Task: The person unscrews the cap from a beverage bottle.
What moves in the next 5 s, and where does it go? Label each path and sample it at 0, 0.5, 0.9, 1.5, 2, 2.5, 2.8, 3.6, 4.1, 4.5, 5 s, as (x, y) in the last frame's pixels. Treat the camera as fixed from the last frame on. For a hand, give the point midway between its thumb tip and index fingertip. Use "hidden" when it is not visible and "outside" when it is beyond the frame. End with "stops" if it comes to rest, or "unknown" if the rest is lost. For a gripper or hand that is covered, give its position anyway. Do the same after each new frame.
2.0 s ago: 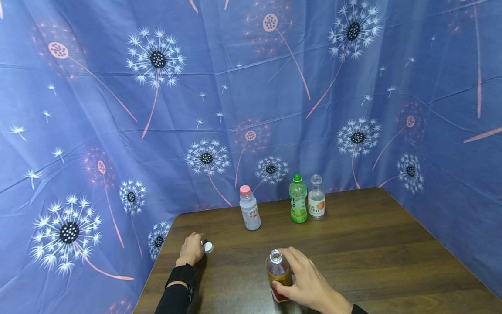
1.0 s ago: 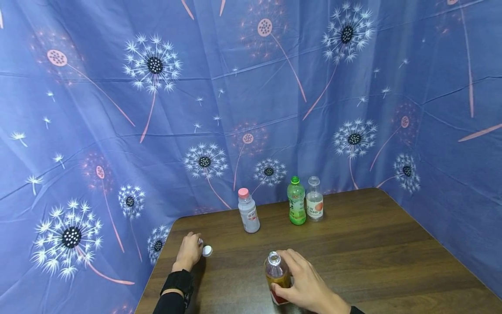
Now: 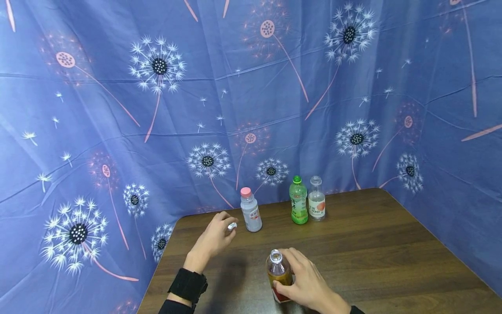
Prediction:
white bottle cap: (232, 226) (250, 228) (267, 240) (274, 252) stops
left hand: (237, 228) (257, 231) (275, 244) (282, 258) (283, 261) (279, 261) (279, 263) (283, 262) (278, 263) (286, 257) (284, 261)

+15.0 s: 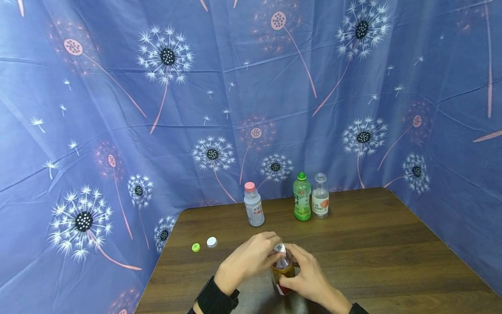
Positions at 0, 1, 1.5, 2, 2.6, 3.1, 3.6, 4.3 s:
amber tea bottle with red label: (283, 272) (283, 271) (284, 265) (288, 246) (285, 220) (282, 212) (279, 207) (276, 205)
white bottle cap: (280, 248) (279, 248) (283, 242) (287, 222) (284, 201) (283, 191) (278, 189) (275, 187)
left hand: (285, 254) (267, 255) (249, 262) (233, 276) (229, 294) (233, 299) (228, 300) (227, 303)
right hand: (281, 267) (280, 265) (283, 258) (288, 237) (287, 213) (284, 203) (280, 199) (277, 197)

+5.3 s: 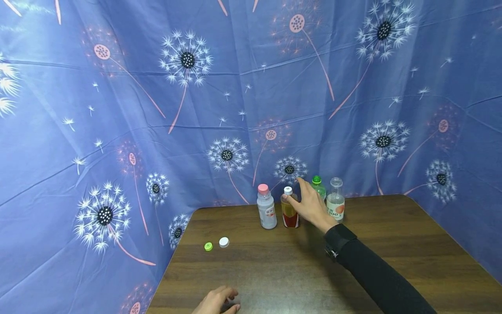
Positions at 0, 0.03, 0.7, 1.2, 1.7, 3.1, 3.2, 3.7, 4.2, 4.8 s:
green plastic bottle: (318, 193) (318, 193) (318, 193) (316, 202) (315, 202) (313, 218) (312, 224) (307, 249) (308, 269) (306, 276)
left hand: (239, 308) (239, 308) (237, 309) (238, 309) (238, 311) (239, 307) (239, 306) (245, 304) (254, 298) (248, 274)
right hand: (294, 187) (295, 186) (314, 176) (316, 182) (316, 188) (309, 204) (306, 209) (296, 237) (296, 253) (295, 264)

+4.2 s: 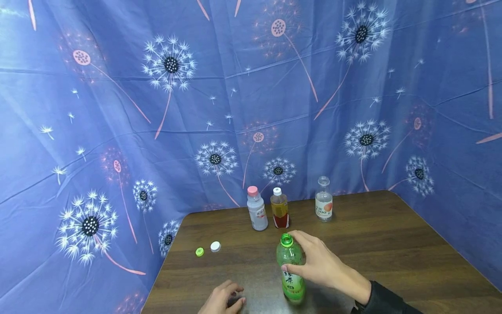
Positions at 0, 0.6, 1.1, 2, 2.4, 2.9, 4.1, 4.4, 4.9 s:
lime green bottle cap: (199, 251) (199, 251) (200, 251) (201, 251) (201, 251) (201, 252) (235, 223) (249, 226) (274, 236)
left hand: (245, 301) (239, 277) (219, 251) (204, 252) (205, 255) (203, 257) (241, 225) (257, 227) (282, 241)
right hand: (285, 253) (284, 264) (285, 267) stops

